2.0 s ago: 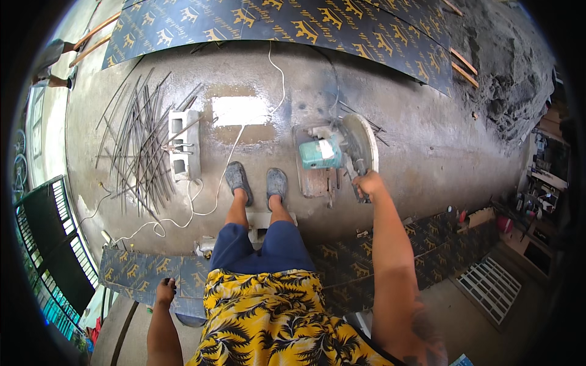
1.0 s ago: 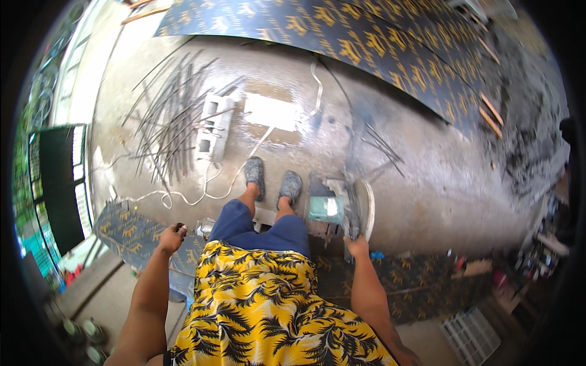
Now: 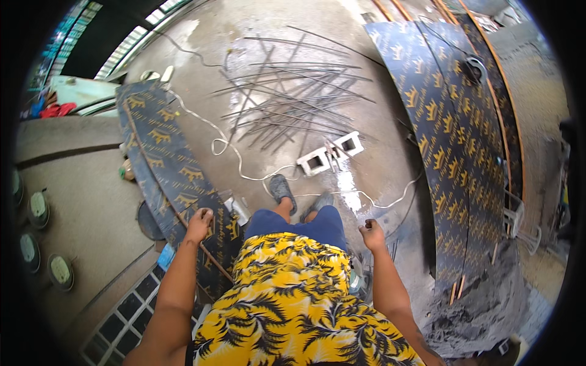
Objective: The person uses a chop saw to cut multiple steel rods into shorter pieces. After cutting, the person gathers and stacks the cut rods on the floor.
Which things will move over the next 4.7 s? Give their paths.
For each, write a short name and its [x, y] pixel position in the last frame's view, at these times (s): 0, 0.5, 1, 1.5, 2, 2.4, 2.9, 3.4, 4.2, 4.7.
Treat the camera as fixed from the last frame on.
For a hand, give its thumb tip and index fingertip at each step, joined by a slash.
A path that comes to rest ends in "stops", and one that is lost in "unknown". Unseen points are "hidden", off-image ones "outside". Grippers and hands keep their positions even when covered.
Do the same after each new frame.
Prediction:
left hand: [211, 214]/[211, 215] [220, 268]/[213, 270] [180, 160]/[177, 159] [185, 70]/[184, 66] [213, 13]/[210, 13] outside outside outside [288, 16]/[281, 16] [308, 26]/[306, 23]
right hand: [361, 227]/[368, 222] [379, 203]/[383, 200] [355, 225]/[359, 225] [309, 224]/[312, 225] [285, 164]/[293, 170] [215, 119]/[225, 130] [270, 52]/[273, 65] outside [264, 27]/[264, 32] [270, 43]/[272, 48]

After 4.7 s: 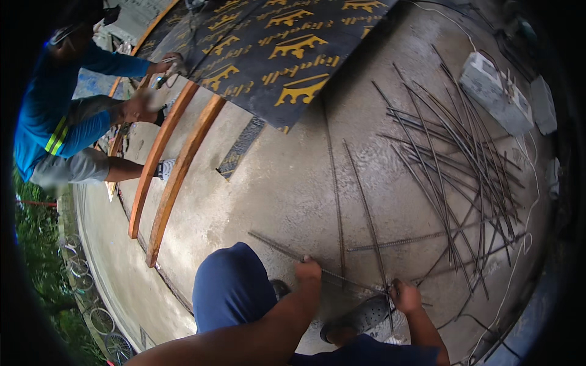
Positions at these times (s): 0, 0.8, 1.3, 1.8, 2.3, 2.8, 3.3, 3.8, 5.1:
bundle of cut steel rods: [330, 274] [373, 238] [374, 233] [380, 225] [369, 221] [411, 212] [418, 190] [414, 185] [417, 223]
left hand: [308, 255]/[300, 261] [339, 223]/[329, 218] [363, 234]/[356, 233] [378, 249]/[369, 249] [374, 213]/[358, 219] [402, 199]/[394, 196] [403, 206]/[400, 212] [404, 192]/[396, 191] [407, 223]/[412, 219]
right hand: [390, 291]/[395, 283] [391, 302]/[400, 293] [387, 276]/[398, 268] [385, 260]/[389, 259] [378, 251]/[388, 237] [412, 249]/[425, 234] [409, 198]/[438, 177] [413, 197]/[418, 187] [410, 249]/[413, 237]

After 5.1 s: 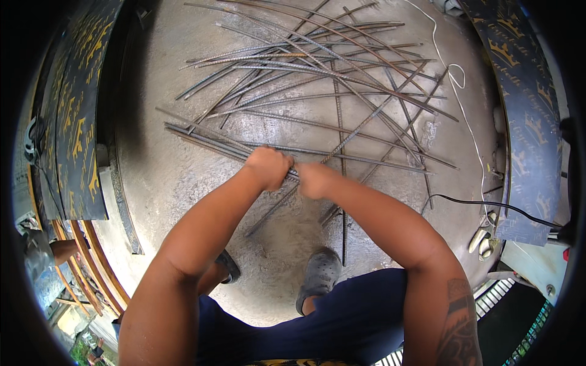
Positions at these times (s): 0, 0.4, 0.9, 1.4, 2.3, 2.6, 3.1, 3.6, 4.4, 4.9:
black power cord with yellow plug: [485, 203] [485, 203] [485, 203] [489, 179] [508, 157] [519, 142] stops
bundle of cut steel rods: [279, 168] [288, 192] [320, 165] [308, 169] [303, 203] [303, 217] [286, 239] [288, 227] [290, 241] [297, 227]
left hand: [271, 176]/[277, 165] [293, 202]/[287, 190] [309, 169]/[309, 162] [274, 183]/[278, 169] [285, 204]/[292, 196] [291, 215]/[294, 209] [274, 239]/[280, 233] [278, 225]/[282, 221] [287, 240]/[290, 236] [296, 229]/[298, 223]
right hand: [298, 195]/[298, 176] [321, 209]/[314, 198] [339, 161]/[333, 143] [477, 173]/[483, 179] [317, 214]/[317, 197] [320, 225]/[318, 216] [326, 218]/[335, 217] [361, 215]/[366, 211] [333, 169]/[340, 157] [320, 241]/[323, 231]

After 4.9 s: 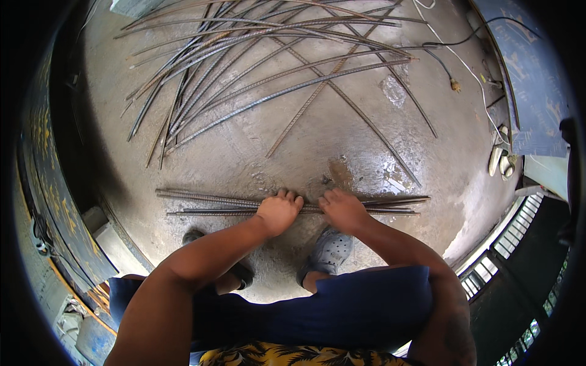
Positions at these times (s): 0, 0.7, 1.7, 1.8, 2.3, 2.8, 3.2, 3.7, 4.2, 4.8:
black power cord with yellow plug: [476, 31] [476, 31] [476, 31] [476, 31] [476, 31] [551, 214] [518, 69] stops
bundle of cut steel rods: [295, 207] [285, 200] stops
bundle of cut steel rods: hidden [282, 83] [291, 68] [278, 38] [269, 108] [260, 117] [244, 126] [253, 130] [279, 176] [284, 185]
left hand: [293, 210]/[295, 202] [291, 103]/[276, 59] [271, 97]/[261, 85] [247, 65]/[238, 55] [186, 143]/[183, 127] [192, 153]/[183, 145] [196, 141]/[200, 125] [219, 126]/[233, 95] [252, 179]/[258, 165] [238, 197]/[246, 181]
right hand: [324, 214]/[323, 202] [343, 126]/[351, 100] [345, 84]/[360, 46] [339, 79]/[360, 37] [324, 120]/[326, 83] [415, 75]/[432, 58] [239, 94]/[273, 86] [292, 134]/[287, 124] [325, 191]/[327, 175] [313, 197]/[304, 182]

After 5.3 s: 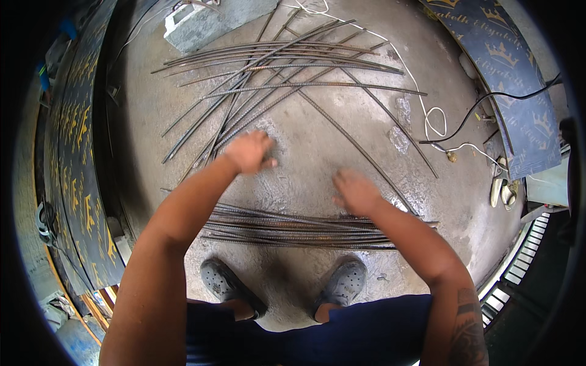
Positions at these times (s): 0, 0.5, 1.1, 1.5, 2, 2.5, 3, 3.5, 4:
bundle of cut steel rods: [279, 55] [279, 55] [279, 55] [279, 55] [283, 59] [280, 67] [283, 79] [274, 91] [270, 134]
left hand: [270, 167]/[267, 143] [267, 92]/[250, 61] [259, 90]/[260, 78] [292, 96]/[291, 85] [279, 85]/[277, 54] [275, 74]/[274, 54] [275, 80]/[273, 68] [261, 91]/[263, 86] [261, 137]/[260, 131]
right hand: [335, 200]/[335, 176] [339, 162]/[350, 128] unknown

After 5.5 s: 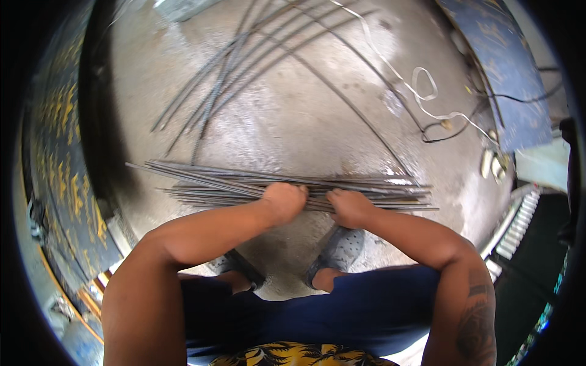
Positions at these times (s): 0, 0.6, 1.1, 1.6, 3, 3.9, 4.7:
bundle of cut steel rods: [233, 69] [233, 69] [249, 44] [262, 41] [190, 2] [179, 111] [308, 178]
left hand: [292, 203]/[296, 192] [294, 202]/[296, 166] [251, 69]/[225, 38] [280, 74]/[248, 43] [198, 8]/[202, 4] [127, 128]/[134, 108] [290, 204]/[297, 180]
right hand: [334, 213]/[331, 200] [324, 201]/[321, 167] [320, 146]/[326, 105] [322, 135]/[326, 109] [286, 132]/[280, 122] [271, 123]/[277, 61] [350, 203]/[349, 178]

